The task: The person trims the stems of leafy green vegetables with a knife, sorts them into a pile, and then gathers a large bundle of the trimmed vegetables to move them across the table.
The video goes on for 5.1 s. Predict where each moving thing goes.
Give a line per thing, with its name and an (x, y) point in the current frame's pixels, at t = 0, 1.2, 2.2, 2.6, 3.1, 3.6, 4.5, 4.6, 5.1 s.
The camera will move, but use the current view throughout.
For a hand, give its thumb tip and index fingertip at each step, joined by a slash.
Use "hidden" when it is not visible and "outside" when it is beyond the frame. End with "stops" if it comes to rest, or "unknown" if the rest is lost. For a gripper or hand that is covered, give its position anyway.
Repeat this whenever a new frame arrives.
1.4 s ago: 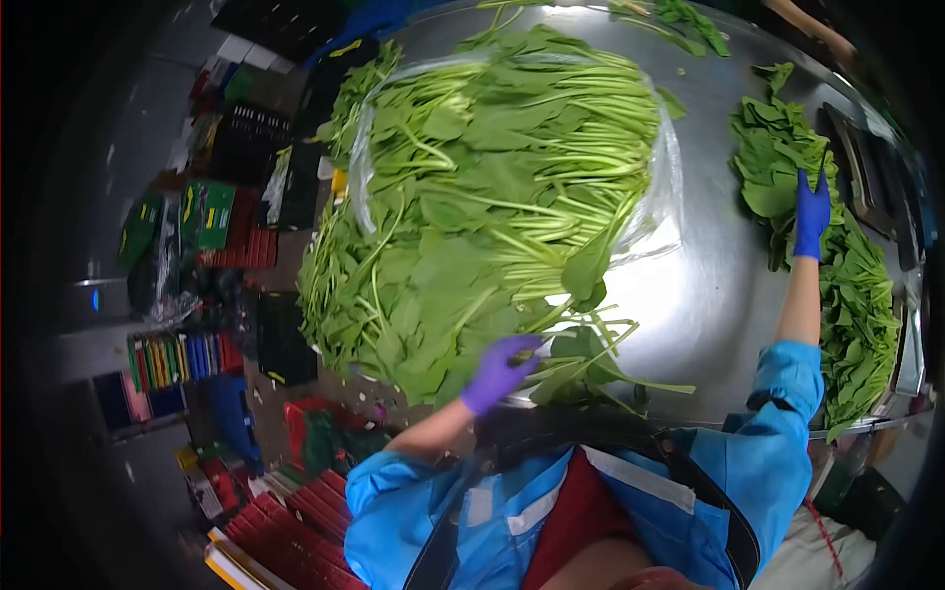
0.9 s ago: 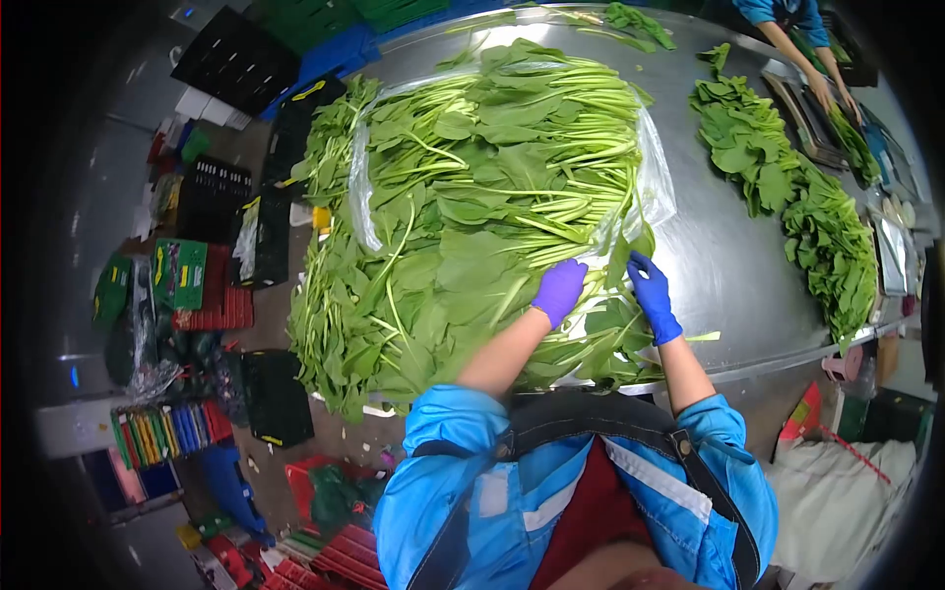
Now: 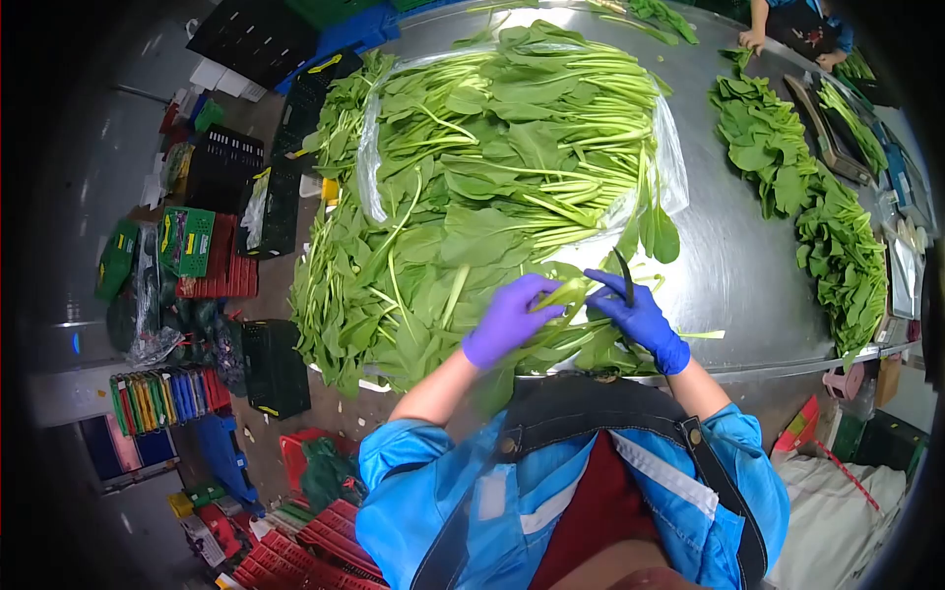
curved black knife: (628, 285) (643, 250) (602, 277) (613, 287) (605, 277) (593, 236) (624, 243) (616, 258) (623, 274)
bunch of leafy greens: (520, 327) (507, 199) (524, 320) (511, 321) (474, 291) (521, 302) (537, 297) (542, 304) (525, 325)
left hand: (558, 310)/(556, 290) (567, 206)/(569, 201) (563, 303)/(566, 281) (557, 305)/(557, 279) (542, 308)/(540, 298) (562, 286)/(564, 258) (583, 286)/(592, 264) (589, 292)/(599, 264) (564, 318)/(570, 298)
right hand: (596, 299)/(588, 274) (623, 245)/(616, 235) (609, 293)/(592, 271) (614, 303)/(602, 286) (597, 291)/(601, 283) (571, 252)/(564, 252) (621, 255)/(612, 229) (617, 266)/(602, 240) (585, 303)/(575, 264)

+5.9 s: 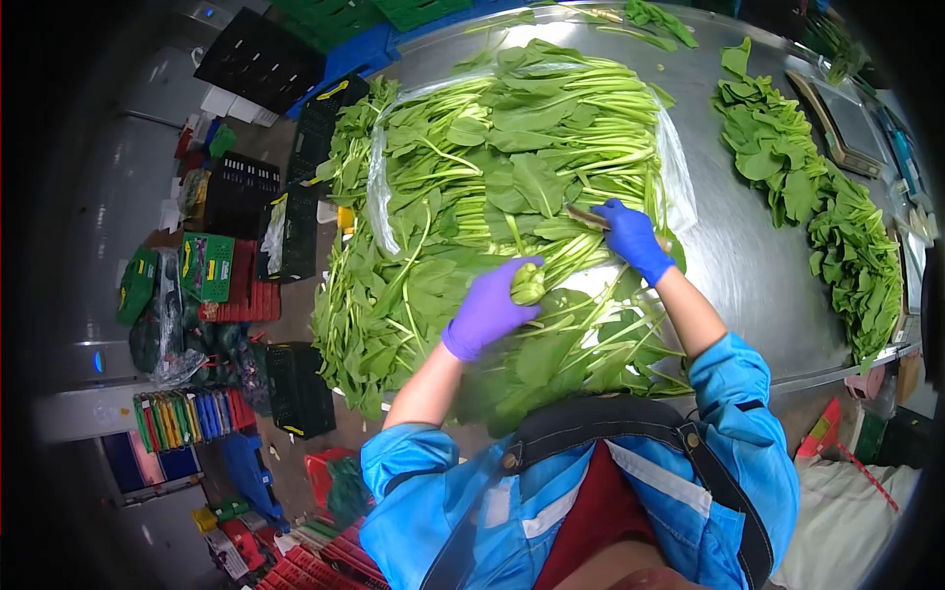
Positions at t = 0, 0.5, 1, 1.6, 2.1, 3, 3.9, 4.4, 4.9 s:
curved black knife: (592, 220) (591, 227) (609, 266) (621, 276) (612, 296) (635, 271) (649, 267) (596, 269) (604, 273)
bunch of leafy greens: (509, 322) (522, 274) (532, 315) (504, 344) (526, 351) (541, 336) (489, 330) (472, 319) (536, 350)
left hand: (541, 309)/(538, 267) (574, 263)/(572, 239) (565, 314)/(571, 284) (545, 326)/(542, 302) (558, 348)/(565, 325) (573, 341)/(589, 304) (514, 309)/(515, 274) (478, 318)/(484, 256) (552, 348)/(594, 309)
right hand: (597, 226)/(597, 213) (600, 241)/(594, 220) (609, 275)/(595, 256) (604, 284)/(595, 257) (581, 324)/(572, 297) (611, 288)/(605, 264) (614, 277)/(613, 273) (602, 283)/(600, 263) (597, 304)/(589, 277)

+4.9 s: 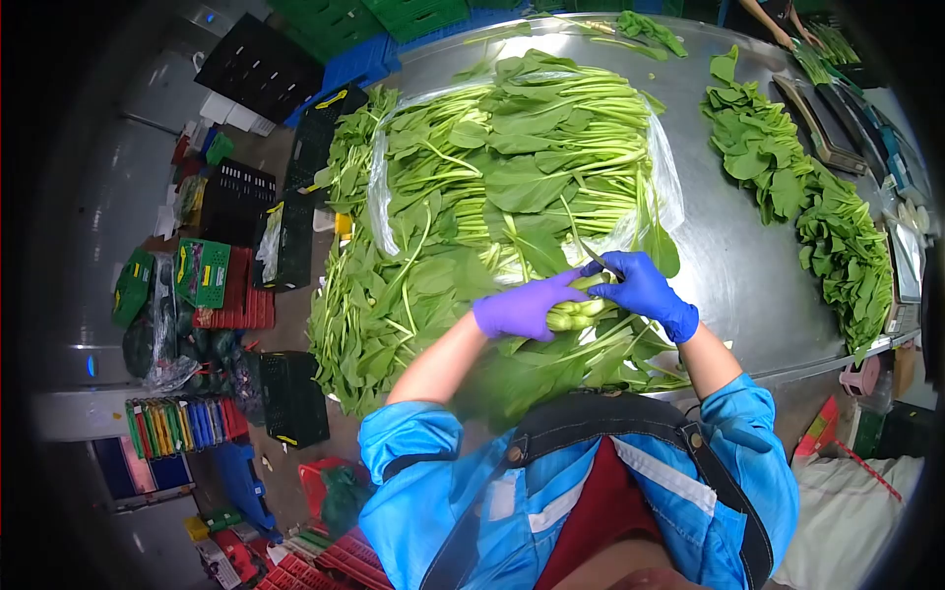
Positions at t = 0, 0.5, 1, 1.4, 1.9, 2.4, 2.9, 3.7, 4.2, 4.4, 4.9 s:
curved black knife: (601, 263) (601, 275) (635, 244) (670, 197) (638, 228) (704, 179) (741, 151) (676, 231) (678, 238) (673, 240) (679, 285)
bunch of leafy greens: (537, 339) (528, 341) (511, 321) (528, 273) (601, 244) (779, 188) stops
large bundle of untrimmed greens: hidden hidden hidden (552, 148) (552, 148) (552, 148) (552, 148) (552, 148) (554, 127) (554, 127) (515, 240)
left hand: (553, 336)/(593, 297) (541, 339)/(573, 294) (525, 324)/(553, 271) (508, 258)/(533, 176) (595, 164)/(600, 146) (755, 181)/(739, 157) (658, 299)/(647, 246) (553, 186)/(561, 129) (537, 136)/(547, 91) (542, 119)/(557, 95) (490, 311)/(494, 263)
right hand: (596, 292)/(587, 267) (601, 277)/(583, 251) (599, 262)/(597, 256) (638, 185)/(612, 170) (609, 256)/(607, 208) (785, 179)/(778, 178) (730, 151)/(735, 134) (667, 229)/(666, 223) (671, 238)/(668, 228) (666, 239)/(663, 230) (659, 278)/(642, 277)

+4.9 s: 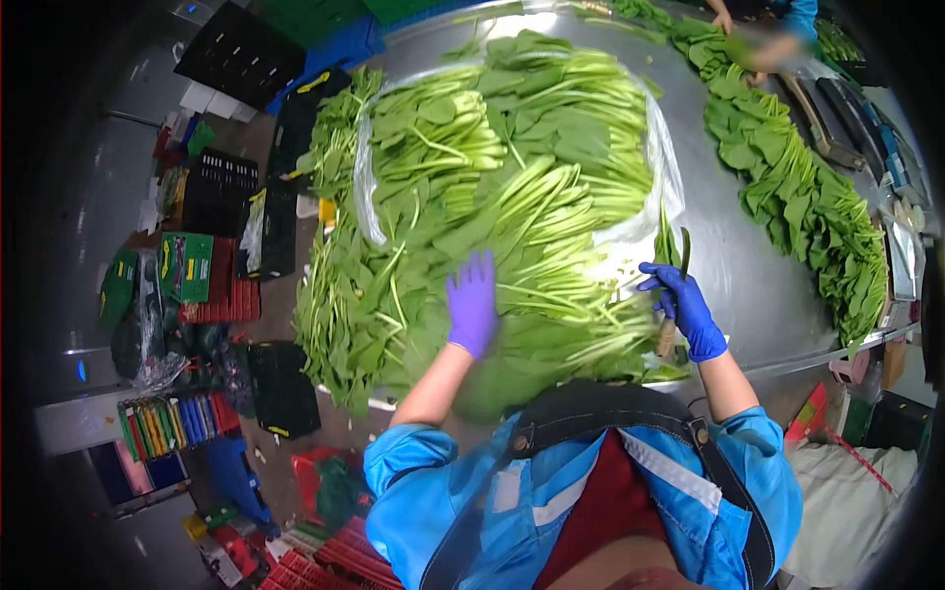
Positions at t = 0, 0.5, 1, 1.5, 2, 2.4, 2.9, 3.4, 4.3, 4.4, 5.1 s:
curved black knife: (681, 280) (660, 310) (642, 328) (631, 328) (598, 279) (618, 283) (618, 293) (649, 299) (656, 296) (647, 306) (615, 259)
bunch of leafy greens: hidden (524, 337) (523, 350) (513, 338) (504, 327) (520, 317) (532, 328) (511, 333) (499, 334) (547, 346) (497, 347)
left hand: (484, 303)/(487, 254) (588, 323)/(592, 302) (586, 345)/(583, 327) (587, 340)/(589, 304) (572, 314)/(568, 299) (582, 305)/(586, 267) (593, 323)/(587, 294) (577, 310)/(589, 263) (551, 310)/(549, 290) (593, 331)/(596, 313) (532, 324)/(528, 241)
right hand: (661, 272)/(643, 270) (651, 316)/(640, 306) (630, 332)/(625, 313) (604, 350)/(615, 356) (605, 302)/(607, 281) (609, 290)/(607, 277) (621, 299)/(608, 276) (616, 324)/(611, 312) (640, 308)/(638, 290) (631, 320)/(627, 300) (619, 277)/(618, 258)

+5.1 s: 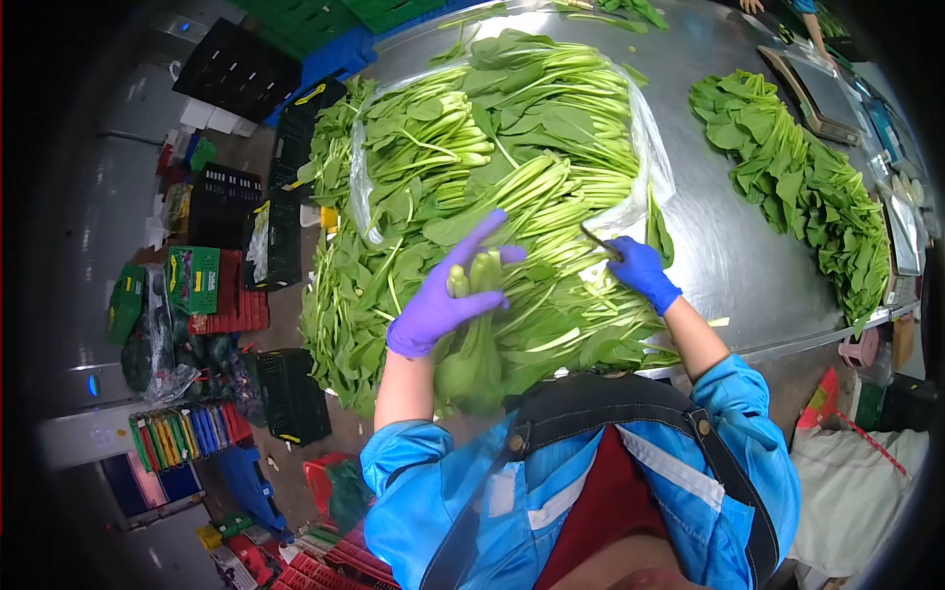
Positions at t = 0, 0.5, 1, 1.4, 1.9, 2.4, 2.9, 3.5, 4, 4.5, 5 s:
curved black knife: (605, 245) (646, 259) (630, 278) (626, 269) (577, 246) (653, 239) (636, 271) (641, 267) (640, 254) (620, 248) (606, 269)
bunch of leafy greens: (475, 324) (543, 329) (520, 325) (509, 326) (443, 319) (539, 331) (517, 336) (547, 338) (471, 327) (481, 320) (536, 320)
left hand: (508, 300)/(502, 222) (587, 326)/(594, 300) (568, 318)/(578, 297) (558, 316)/(563, 294) (472, 295)/(465, 246) (572, 325)/(586, 298) (555, 341)/(570, 305) (586, 346)/(603, 318) (483, 334)/(513, 266) (510, 313)/(515, 276) (577, 329)/(596, 273)
right hand: (610, 262)/(609, 244) (614, 277)/(609, 271) (620, 286)/(611, 265) (593, 302)/(593, 295) (584, 260)/(582, 244) (616, 253)/(609, 249) (608, 288)/(608, 279) (600, 287)/(605, 290) (624, 272)/(621, 256) (599, 280)/(602, 269) (614, 275)/(601, 256)

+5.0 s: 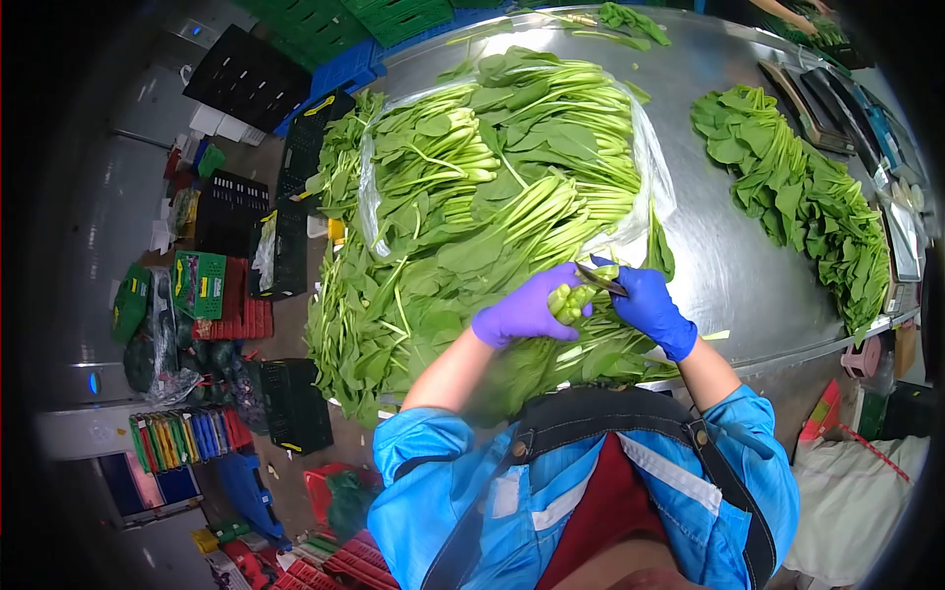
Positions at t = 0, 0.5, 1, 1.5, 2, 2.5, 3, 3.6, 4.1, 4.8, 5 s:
curved black knife: (607, 283) (634, 265) (660, 279) (610, 321) (580, 263) (632, 254) (624, 273) (621, 220) (627, 212) (774, 147) (765, 135)
bunch of leafy greens: (539, 332) (533, 325) (534, 346) (537, 360) (507, 341) (529, 336) (528, 353) (549, 301) (605, 229) (760, 141) (749, 132)
left hand: (578, 340)/(597, 286) (568, 324)/(578, 276) (573, 355)/(590, 308) (570, 372)/(591, 328) (526, 338)/(551, 273) (567, 341)/(593, 281) (554, 355)/(577, 301) (569, 279)/(574, 224) (591, 148)/(600, 133) (632, 261)/(633, 241) (580, 286)/(583, 269)
right hand: (616, 288)/(602, 271) (603, 285)/(594, 266) (626, 311)/(608, 288) (611, 326)/(597, 321) (591, 264)/(581, 254) (607, 264)/(595, 236) (629, 288)/(619, 277) (584, 225)/(576, 229) (599, 242)/(602, 192) (763, 135)/(788, 141) (747, 134)/(762, 127)

